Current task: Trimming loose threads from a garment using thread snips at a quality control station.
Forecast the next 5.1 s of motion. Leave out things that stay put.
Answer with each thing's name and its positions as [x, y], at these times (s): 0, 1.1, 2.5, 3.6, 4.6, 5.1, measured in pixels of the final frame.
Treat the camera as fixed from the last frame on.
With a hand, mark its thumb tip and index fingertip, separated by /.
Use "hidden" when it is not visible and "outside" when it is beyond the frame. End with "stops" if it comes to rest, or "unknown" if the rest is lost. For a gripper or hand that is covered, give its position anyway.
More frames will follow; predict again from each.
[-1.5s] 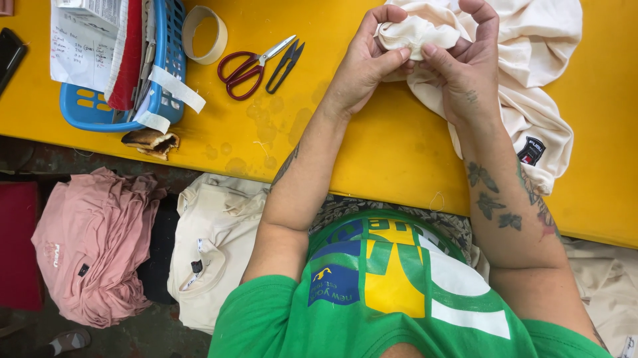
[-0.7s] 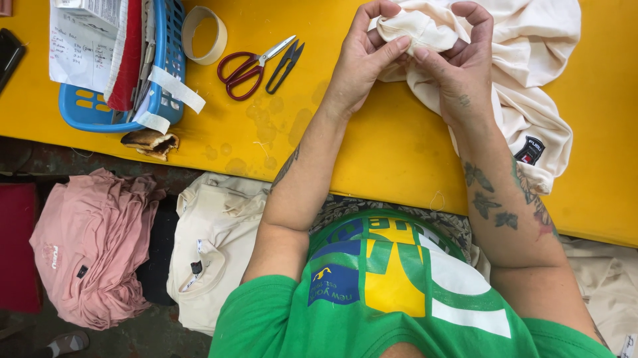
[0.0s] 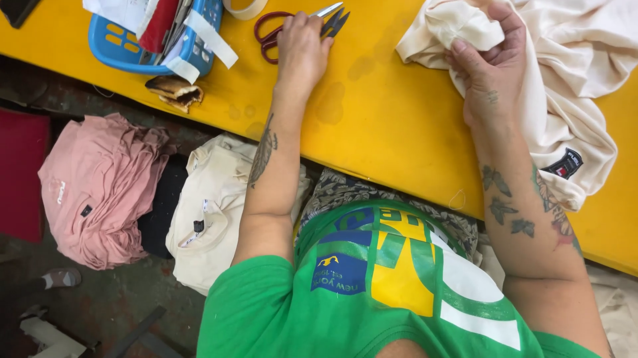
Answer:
black thread snips: [327, 30] [449, 57] [453, 51] stops
left hand: [333, 42]/[318, 27] [446, 82]/[446, 35] [447, 73]/[448, 31] stops

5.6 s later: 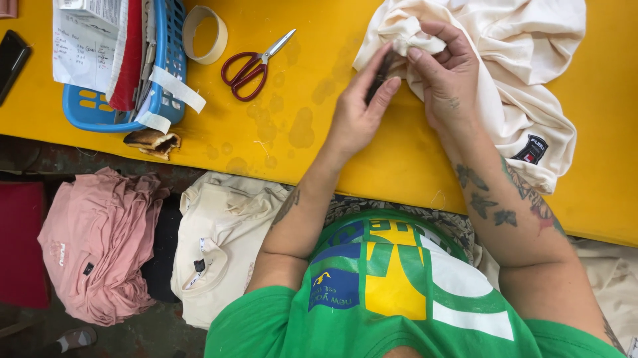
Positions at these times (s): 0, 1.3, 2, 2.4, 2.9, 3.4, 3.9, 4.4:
black thread snips: [379, 78] [356, 55] [366, 81] [381, 81] stops
left hand: [396, 82]/[388, 45] [387, 60]/[372, 48] [384, 85]/[375, 61] [388, 95]/[380, 62] [387, 91]/[381, 59] stops
right hand: [410, 52]/[425, 28] [401, 59]/[429, 43] [400, 58]/[431, 30] [399, 59]/[425, 31] [401, 60]/[423, 22] [398, 60]/[416, 29] stops

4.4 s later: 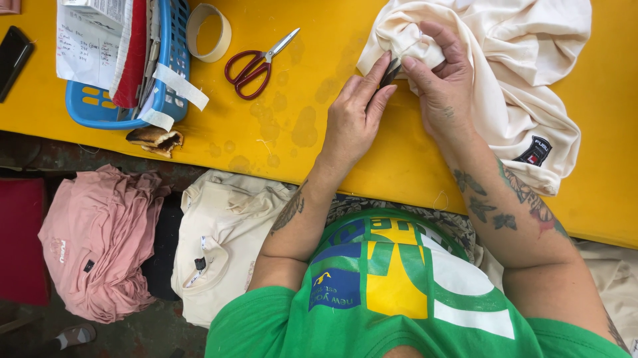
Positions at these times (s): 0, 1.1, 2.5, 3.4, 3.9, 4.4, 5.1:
black thread snips: [385, 78] [354, 69] [356, 53] [352, 58] [358, 63] [361, 65] [347, 59]
left hand: [392, 91]/[387, 57] [381, 72]/[372, 50] [390, 58]/[387, 38] [388, 61]/[384, 48] [391, 66]/[387, 54] [387, 67]/[383, 43] [383, 69]/[383, 54]
right hand: [404, 59]/[422, 27] [403, 57]/[423, 25] [404, 61]/[441, 38] [400, 63]/[435, 23] [400, 64]/[441, 34] stops

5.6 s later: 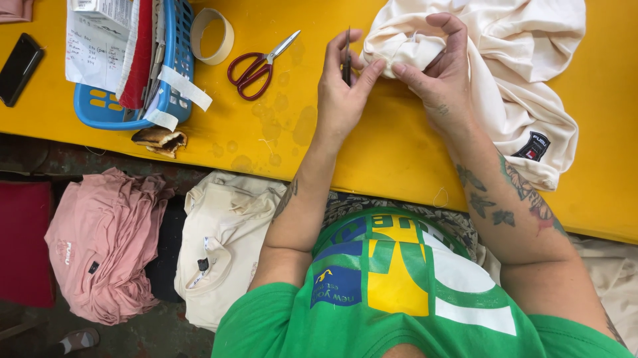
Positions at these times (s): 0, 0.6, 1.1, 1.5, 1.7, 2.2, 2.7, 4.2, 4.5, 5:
black thread snips: [347, 64] [378, 84] [379, 84] [377, 83] [377, 83] [378, 81] [381, 71] [352, 50] [345, 57] [347, 51]
left hand: [379, 63]/[364, 40] [384, 97]/[377, 67] [384, 97]/[380, 65] [382, 96]/[380, 64] [380, 95]/[380, 63] [382, 93]/[380, 62] [381, 86]/[384, 61] [384, 56]/[367, 25] [373, 57]/[361, 38] [379, 57]/[362, 34]
right hand: [394, 66]/[430, 22] [394, 65]/[430, 15] [395, 66]/[424, 21] [398, 65]/[426, 20] [399, 65]/[427, 21] [399, 62]/[430, 19] [398, 61]/[429, 32] [400, 63]/[430, 28] [398, 65]/[433, 40] [396, 66]/[431, 38]

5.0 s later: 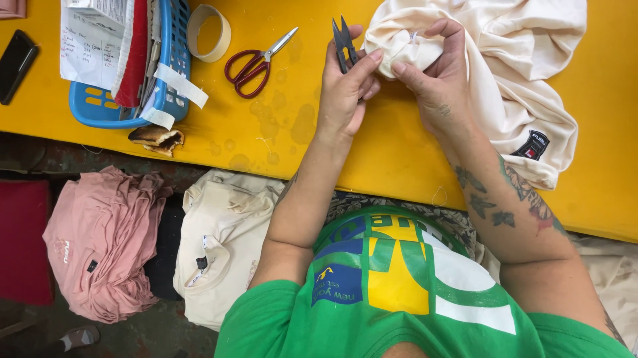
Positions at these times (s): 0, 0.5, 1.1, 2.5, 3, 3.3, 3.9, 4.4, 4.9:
black thread snips: [345, 49] [363, 54] [382, 78] [387, 69] stops
left hand: [378, 54]/[360, 30] [371, 69]/[363, 32] [387, 91]/[382, 62] [384, 83]/[390, 56] [388, 89]/[386, 56] stops
right hand: [395, 64]/[430, 35] [397, 58]/[429, 23] [398, 58]/[422, 19] [404, 56]/[433, 34] [405, 55]/[429, 28] [401, 56]/[427, 30] [407, 55]/[439, 39] [406, 53]/[431, 28] [405, 55]/[435, 33]

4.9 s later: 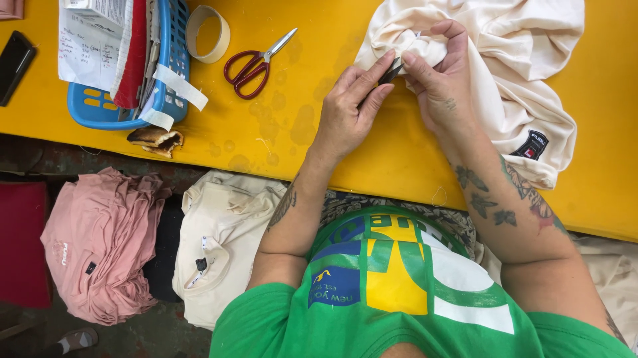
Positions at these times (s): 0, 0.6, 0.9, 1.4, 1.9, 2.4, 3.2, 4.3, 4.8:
black thread snips: [388, 74] [387, 75] [389, 73] [390, 75] [389, 76] [389, 71] [387, 68] [347, 60] [377, 80]
left hand: [389, 89]/[389, 56] [388, 90]/[386, 57] [390, 89]/[387, 56] [390, 88]/[391, 57] [389, 90]/[390, 55] [393, 88]/[390, 54] [387, 83]/[388, 49] [377, 66]/[365, 47] [382, 93]/[375, 61]
right hand: [404, 55]/[435, 34] [404, 54]/[431, 31] [400, 54]/[428, 32] [407, 54]/[439, 42] [405, 56]/[431, 32] [404, 54]/[437, 38] [408, 52]/[434, 26] [393, 61]/[419, 34] [396, 60]/[422, 25]

